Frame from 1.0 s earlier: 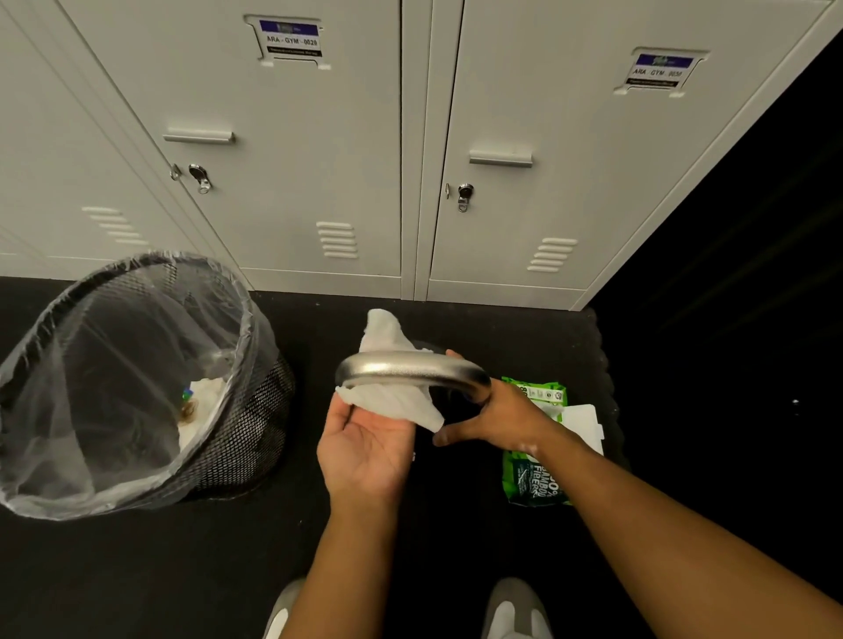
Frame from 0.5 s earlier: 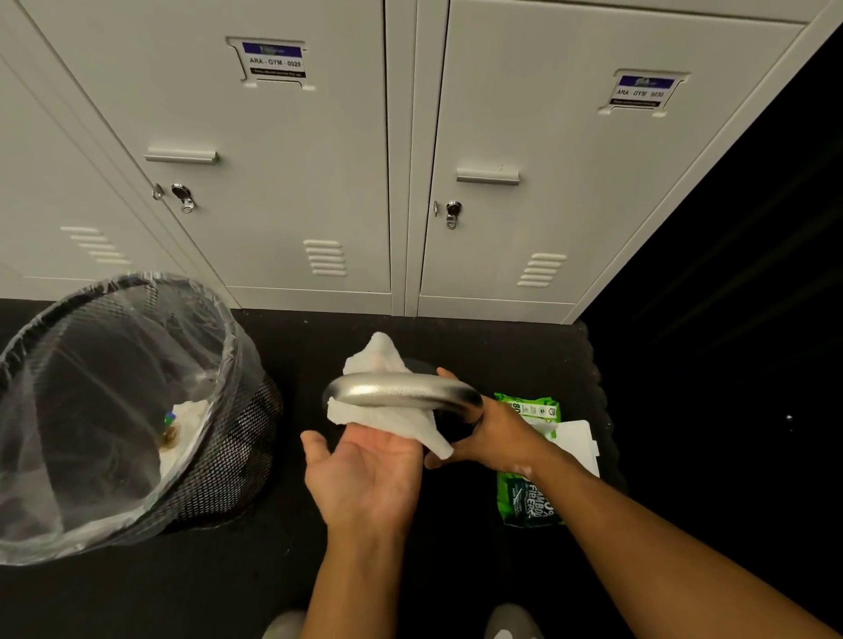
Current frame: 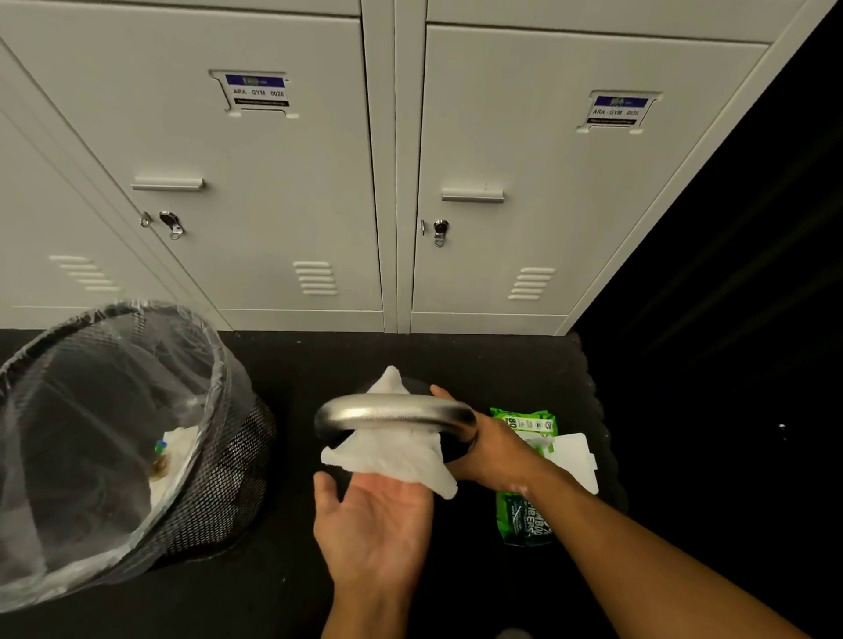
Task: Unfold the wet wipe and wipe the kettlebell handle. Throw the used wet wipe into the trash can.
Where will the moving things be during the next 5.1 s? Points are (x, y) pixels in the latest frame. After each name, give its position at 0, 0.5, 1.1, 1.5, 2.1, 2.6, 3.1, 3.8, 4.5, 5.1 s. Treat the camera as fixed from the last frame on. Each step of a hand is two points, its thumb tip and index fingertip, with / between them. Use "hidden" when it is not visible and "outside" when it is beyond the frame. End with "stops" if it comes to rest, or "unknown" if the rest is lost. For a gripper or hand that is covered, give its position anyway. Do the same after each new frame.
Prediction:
white wet wipe: (390, 443) (402, 435) (424, 435) (437, 449) (458, 455) (458, 446) (461, 454) (441, 462) (428, 437) (447, 204)
left hand: (332, 458)/(387, 415) (374, 437)/(406, 403) (390, 423)/(428, 401) (416, 446)/(440, 464) (445, 434)/(474, 436) (459, 445)/(474, 438) (464, 444)/(466, 446) (428, 437)/(437, 450) (419, 405)/(429, 391) unknown
right hand: (433, 480)/(433, 386) (433, 479)/(433, 388) (441, 471)/(433, 401) (436, 473)/(430, 389) (428, 441)/(424, 390) (432, 450)/(432, 387) (431, 444)/(431, 384) (435, 470)/(434, 388) (484, 388)/(455, 351) (549, 80)/(500, 24)

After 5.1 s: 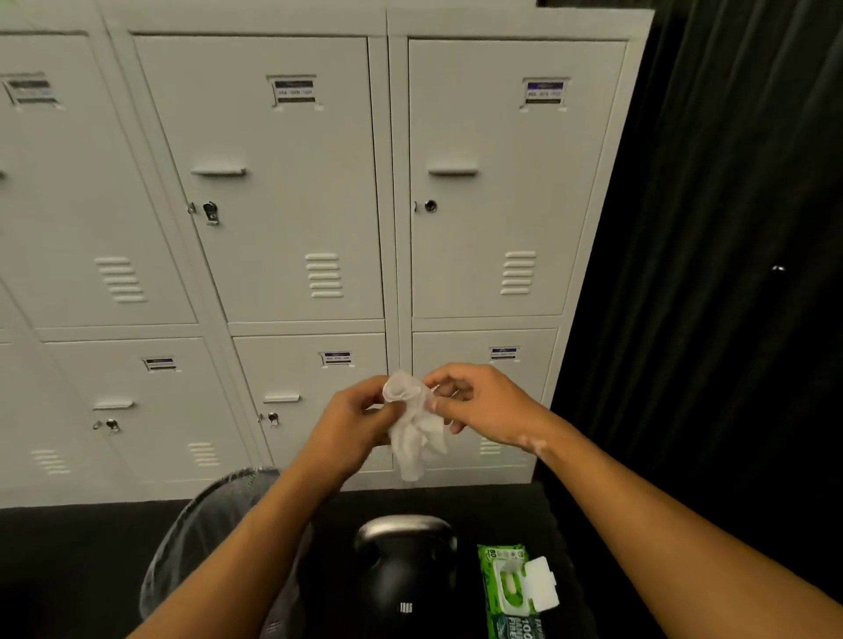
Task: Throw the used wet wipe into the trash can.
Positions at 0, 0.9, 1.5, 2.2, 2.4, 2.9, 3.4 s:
white wet wipe: (412, 424) (404, 273) (377, 282) (359, 309) (331, 320) (231, 425) (199, 520)
left hand: (406, 402)/(415, 389) (391, 262)/(388, 222) (392, 282)/(408, 261) (363, 312)/(361, 293) (338, 317)/(336, 317) (239, 418)/(249, 410) (210, 510)/(214, 505)
right hand: (429, 401)/(421, 389) (404, 296)/(423, 266) (402, 306)/(379, 286) (395, 322)/(385, 316) (385, 317)/(370, 302) (288, 413)/(283, 412) (285, 490)/(282, 490)

